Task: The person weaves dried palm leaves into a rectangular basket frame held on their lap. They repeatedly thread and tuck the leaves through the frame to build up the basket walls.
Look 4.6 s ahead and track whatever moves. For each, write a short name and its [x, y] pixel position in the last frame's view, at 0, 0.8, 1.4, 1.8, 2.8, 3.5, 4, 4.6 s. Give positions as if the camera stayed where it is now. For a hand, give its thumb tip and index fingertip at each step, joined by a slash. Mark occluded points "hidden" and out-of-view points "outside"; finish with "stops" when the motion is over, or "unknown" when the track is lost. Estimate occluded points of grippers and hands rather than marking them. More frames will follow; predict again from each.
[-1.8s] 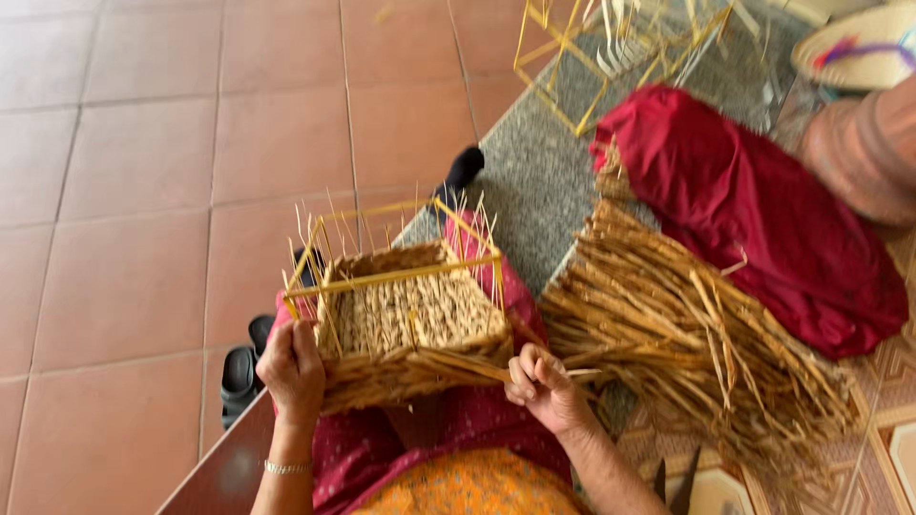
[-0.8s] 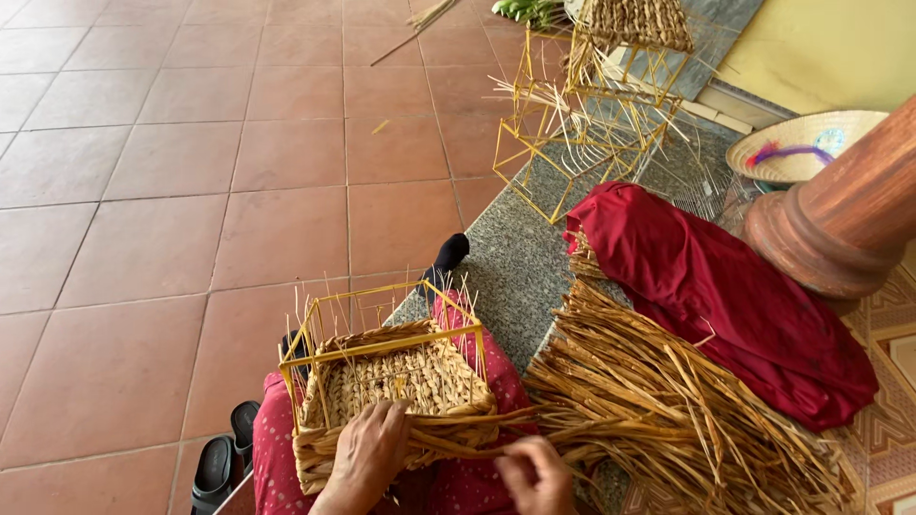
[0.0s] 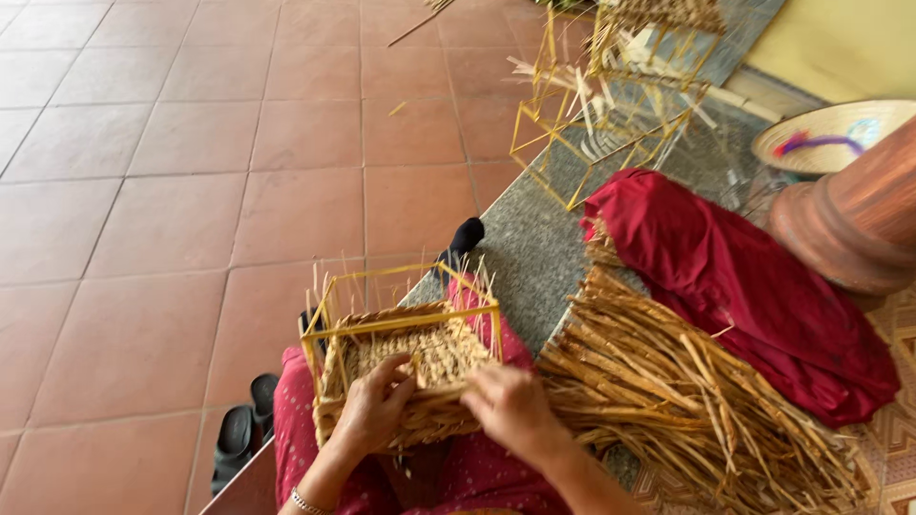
woven basket with yellow frame: [408, 365] [402, 346] [403, 345] [411, 364] [412, 365] [411, 344] [408, 360] [406, 366]
long dried leaf strand: [451, 388] [511, 311] [407, 303] [396, 315] [410, 323] [374, 361] [362, 425] [374, 411]
long dried leaf strand: hidden [470, 378] hidden hidden hidden hidden [455, 412] [462, 421]
left hand: [411, 382]/[409, 357] [416, 385]/[405, 370] [414, 384]/[406, 359] [431, 397]/[417, 406] [401, 325]/[386, 315] [355, 411]/[359, 395] [413, 385]/[406, 375] [416, 399]/[415, 379]
right hand: [460, 396]/[464, 382] [601, 317]/[611, 306] [434, 360]/[427, 349] [429, 378]/[419, 368] [441, 382]/[428, 371] [453, 348]/[443, 337] [477, 444]/[467, 414] [493, 422]/[490, 433]

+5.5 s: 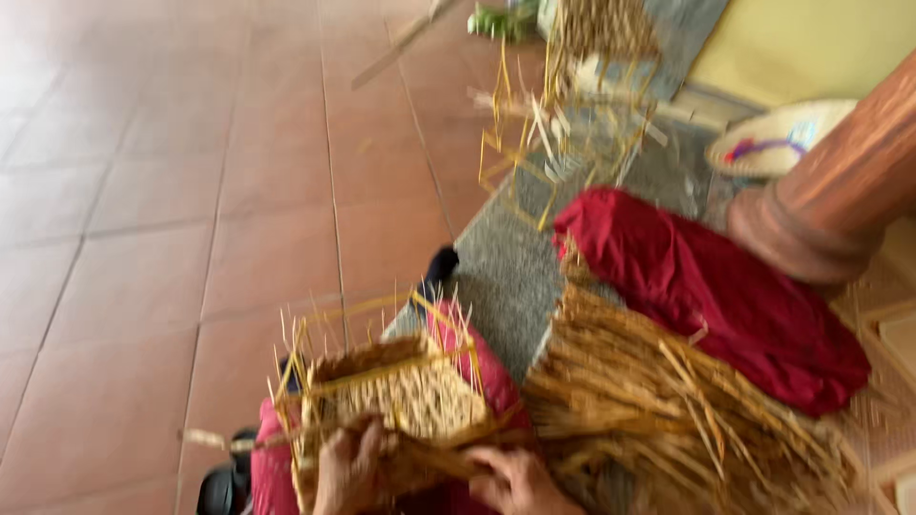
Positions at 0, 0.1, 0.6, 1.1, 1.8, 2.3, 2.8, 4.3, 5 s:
woven basket with yellow frame: [386, 408] [382, 404] [377, 408] [376, 411] [379, 404] [378, 407] [383, 404] [386, 378] [378, 411]
long dried leaf strand: [293, 433] [289, 449] [474, 429] [501, 448] [439, 439] [430, 444] [422, 449] [482, 431] [480, 487]
long dried leaf strand: [437, 458] [444, 456] [474, 475] [485, 427] hidden hidden hidden hidden hidden
left hand: [375, 427]/[379, 418] [380, 432]/[376, 422] [398, 442]/[386, 455] [401, 435]/[388, 450] [395, 426]/[385, 433] [403, 423]/[384, 425] [395, 429]/[390, 426] [427, 418]/[423, 419] [436, 449]/[423, 437]
right hand: [480, 482]/[478, 470] [492, 474]/[483, 473] [561, 461]/[541, 463] [594, 435]/[576, 431] [445, 442]/[456, 439] [448, 464]/[454, 443] [442, 448]/[433, 434] [432, 462]/[429, 439] [434, 428]/[432, 423]

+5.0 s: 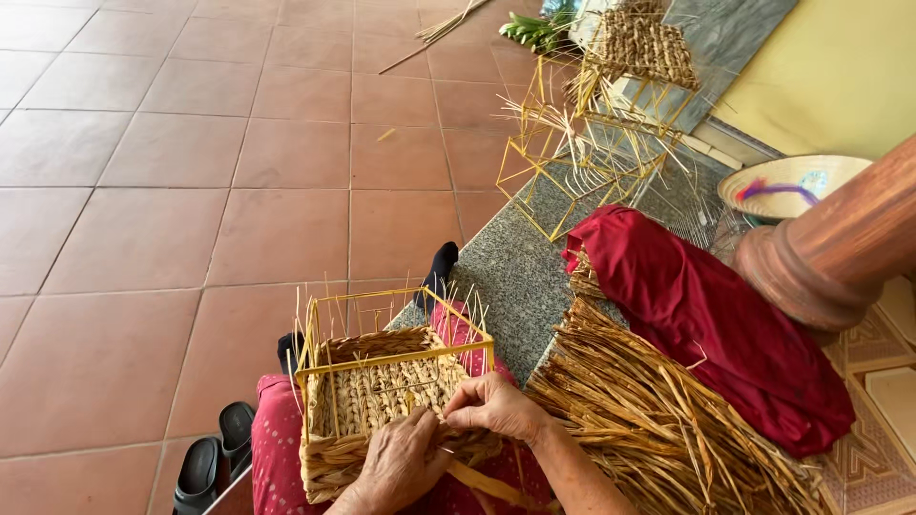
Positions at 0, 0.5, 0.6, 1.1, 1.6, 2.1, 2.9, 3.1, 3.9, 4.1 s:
woven basket with yellow frame: [394, 393] [403, 371] [407, 371] [401, 376] [400, 373] [403, 365] [396, 380] [392, 389] stops
long dried leaf strand: [487, 484] [452, 426] [455, 440] [488, 465] [480, 457] [482, 448] [445, 429] [448, 443] [455, 447] [460, 440]
left hand: [446, 440]/[434, 426] [433, 446]/[439, 431] [435, 440]/[434, 430] [428, 406]/[426, 409] [425, 418]/[430, 407] [428, 424]/[431, 413] [431, 429]/[427, 412] [433, 425]/[427, 389] [440, 407]/[432, 418] [446, 405]/[444, 409]
right hand: [448, 418]/[446, 413] [452, 409]/[469, 408] [448, 411]/[471, 417] [532, 435]/[544, 440] [556, 394]/[555, 397] [544, 377]/[546, 375] [439, 421]/[445, 409] [452, 439]/[448, 422] [459, 469]/[451, 433] [477, 461]/[462, 428]

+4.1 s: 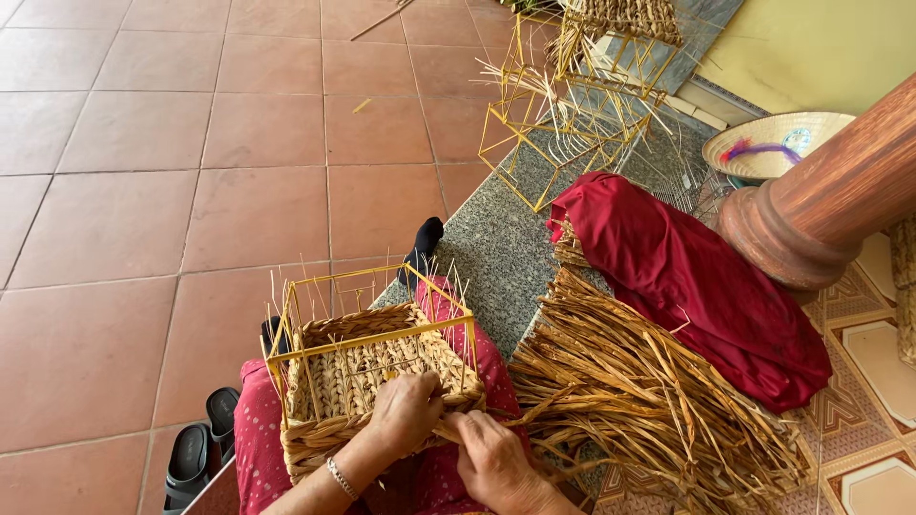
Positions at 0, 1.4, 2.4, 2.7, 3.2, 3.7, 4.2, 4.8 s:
woven basket with yellow frame: [379, 379] [386, 382] [387, 387] [382, 384] [380, 386] [380, 360] stops
long dried leaf strand: [449, 426] [468, 395] [472, 409] [479, 395] [476, 401] [477, 364] [476, 377] [493, 370]
long dried leaf strand: hidden hidden hidden hidden [473, 426] [492, 385] stops
left hand: [435, 392]/[432, 397] [449, 408]/[445, 400] [431, 388]/[433, 386] [433, 388]/[430, 350] [450, 384]/[459, 382] [470, 391]/[456, 381] [459, 385]/[452, 380] [457, 363]/[443, 329]
right hand: [466, 446]/[451, 414] [479, 388]/[480, 383] [482, 411]/[491, 420] [460, 449]/[476, 411] [487, 433]/[482, 420] [484, 355]/[486, 352] [472, 366]/[493, 364] [487, 413]/[503, 383]

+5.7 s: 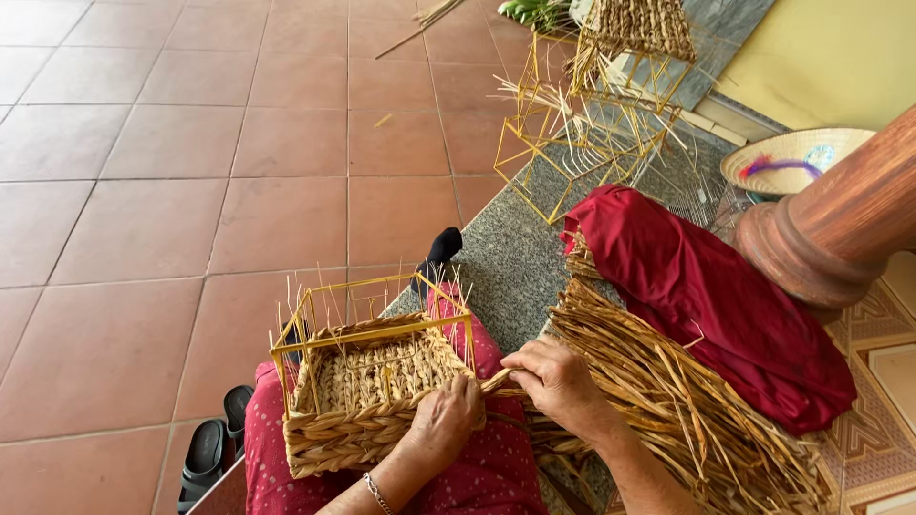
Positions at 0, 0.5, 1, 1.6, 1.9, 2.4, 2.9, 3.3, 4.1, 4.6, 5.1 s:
woven basket with yellow frame: [376, 383] [378, 389] [378, 389] [374, 385] [376, 387] [380, 389] [384, 390] [382, 381] [384, 378] [386, 363] [390, 364]
long dried leaf strand: [498, 379] [534, 374] [478, 303] [472, 317] [479, 310] [505, 342] [521, 384] [551, 403] [467, 458] outside [472, 513]
long dried leaf strand: [504, 393] [516, 395] [495, 391] hidden hidden hidden hidden hidden [506, 389] [513, 338] [519, 327]
left hand: [461, 409]/[465, 383] [475, 409]/[467, 397] [458, 378]/[439, 357] [462, 376]/[461, 374] [469, 376]/[465, 380] [487, 375]/[471, 387] [487, 379]/[473, 388] [483, 383]/[480, 371] [479, 397]/[481, 380] [470, 411]/[468, 389] [459, 406]/[476, 377]
right hand: [511, 377]/[507, 366] [557, 379]/[558, 367] [508, 340]/[528, 329] [474, 350]/[459, 337] [489, 359]/[483, 352] [533, 352]/[518, 368] [570, 364]/[560, 367] [636, 400]/[602, 417] [499, 401]/[495, 389] [491, 353]/[485, 357] [481, 351]/[488, 341]

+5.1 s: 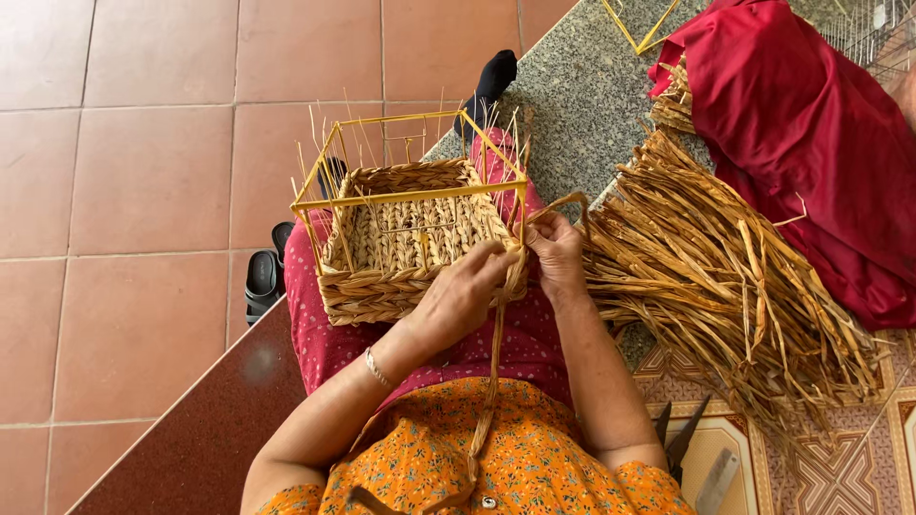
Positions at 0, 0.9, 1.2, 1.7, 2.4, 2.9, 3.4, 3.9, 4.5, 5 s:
woven basket with yellow frame: [418, 229] [417, 244] [415, 246] [423, 240] [435, 252] [421, 228] [415, 225] [415, 223] [422, 222] [419, 254]
long dried leaf strand: [494, 379] [469, 263] [460, 307] [418, 308] [400, 293] [382, 264] [355, 277] [354, 309] [463, 295] hidden
long dried leaf strand: [570, 199] [510, 320] [512, 323] [523, 329] [531, 332] [508, 358] [511, 330] [461, 297] [318, 292] [347, 290]
left hand: [491, 281]/[514, 252] [496, 262]/[512, 252] [493, 286]/[501, 302] [379, 310]/[388, 317] [298, 278]/[330, 280] [241, 257]/[224, 249] [488, 236]/[473, 233] [500, 293]/[515, 279] [405, 271]/[396, 272] [441, 305]/[448, 284]
right hand: [521, 223]/[529, 212] [524, 241]/[520, 236] [521, 248]/[517, 243] [529, 242]/[525, 237] [537, 241]/[541, 233] [536, 241]/[522, 229] [519, 238]/[516, 229] [498, 233]/[498, 229] [504, 231]/[510, 230] [498, 275]/[480, 257]

